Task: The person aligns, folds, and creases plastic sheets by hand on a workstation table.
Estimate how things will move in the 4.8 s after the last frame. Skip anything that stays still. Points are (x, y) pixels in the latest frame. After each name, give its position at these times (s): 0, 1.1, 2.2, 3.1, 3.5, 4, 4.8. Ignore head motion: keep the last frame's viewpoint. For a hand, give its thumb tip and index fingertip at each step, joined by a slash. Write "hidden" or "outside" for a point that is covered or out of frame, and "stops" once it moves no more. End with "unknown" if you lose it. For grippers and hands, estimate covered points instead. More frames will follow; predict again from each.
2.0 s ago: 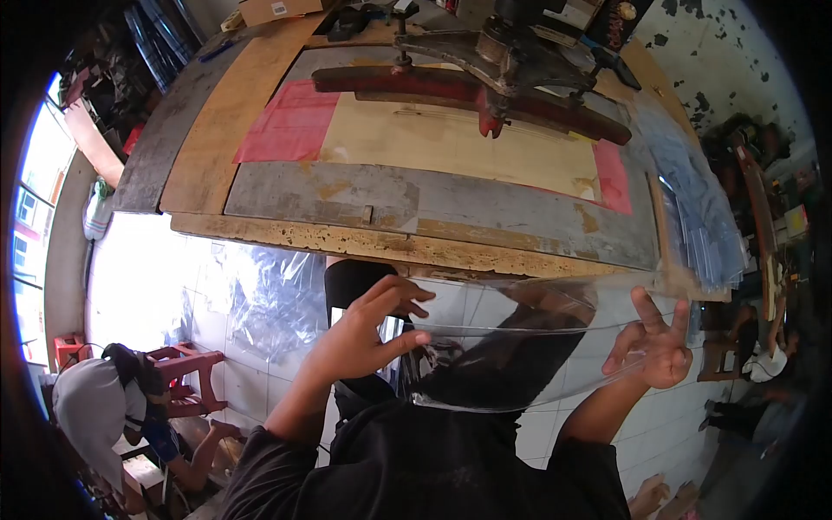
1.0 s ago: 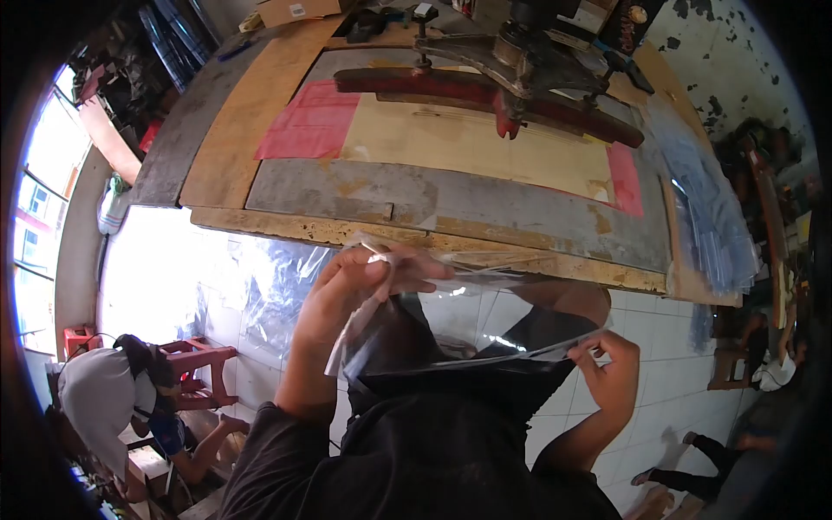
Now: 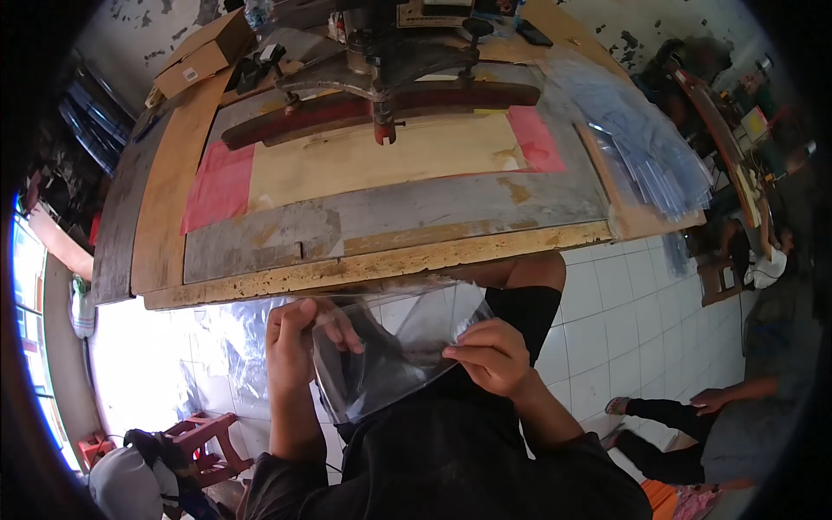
clear plastic sheet: (397, 346) (409, 336) (376, 340) (389, 338) (384, 346) (397, 350) (385, 365)
left hand: (300, 297)/(332, 338) (418, 339)/(419, 339) (418, 325)/(422, 312) (425, 314)/(425, 298) (407, 313)/(409, 299) (407, 333)/(416, 313) (403, 337)/(407, 316)
right hand: (448, 353)/(448, 347) (413, 372)/(413, 303) (421, 329)/(426, 296) (436, 312)/(436, 293) (437, 310)/(432, 296) (429, 316)/(425, 298) (426, 320)/(418, 306)

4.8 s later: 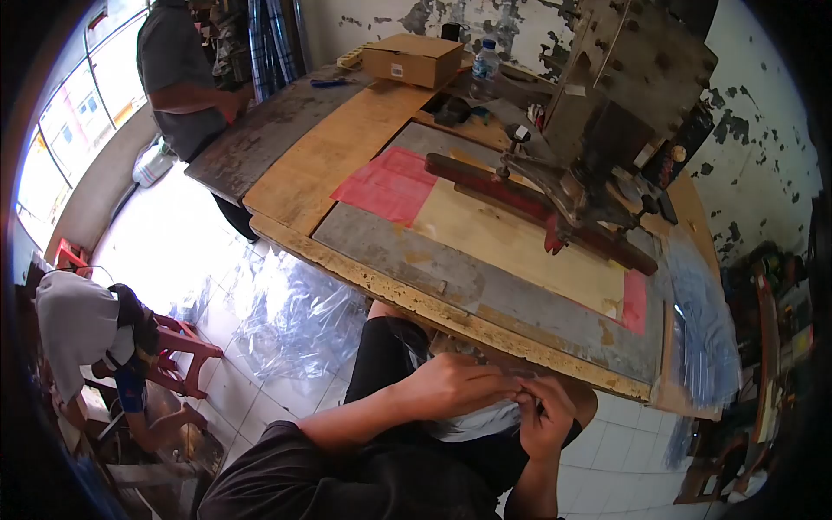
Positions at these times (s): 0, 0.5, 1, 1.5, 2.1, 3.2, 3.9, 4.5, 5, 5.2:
clear plastic sheet: (471, 409) (480, 409) (485, 408) (486, 406) (483, 401) (477, 400) (478, 403) (479, 401) (486, 387) (487, 386)
left hand: (499, 396)/(519, 382) (504, 394)/(522, 378) (510, 393)/(522, 376) (507, 396)/(519, 377) (509, 392)/(520, 373) (505, 391)/(518, 374) (511, 393)/(522, 374) (510, 388)/(526, 367) (514, 358)/(525, 339) (511, 356)/(526, 332)
right hand: (516, 392)/(520, 379) (517, 391)/(523, 378) (521, 390)/(528, 375) (528, 384)/(528, 373) (519, 382)/(528, 369) (522, 380)/(526, 371) (527, 378)/(529, 373) (522, 381)/(526, 370) (533, 345)/(538, 336) (527, 343)/(528, 336)

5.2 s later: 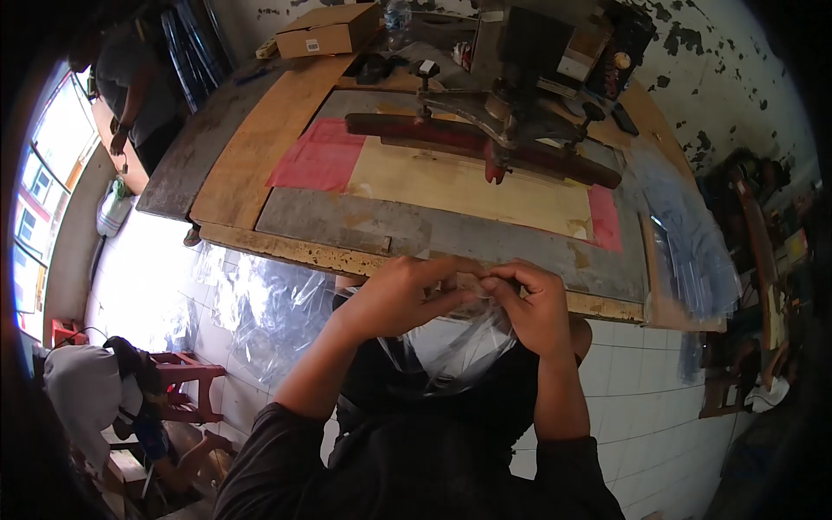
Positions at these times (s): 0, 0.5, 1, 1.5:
left hand: (466, 300)/(477, 271) (438, 315)/(428, 290) (419, 292)/(414, 285) (393, 292)/(390, 260)
right hand: (482, 283)/(483, 276) (496, 280)/(493, 275) (517, 274)/(513, 272) (571, 267)/(569, 269)

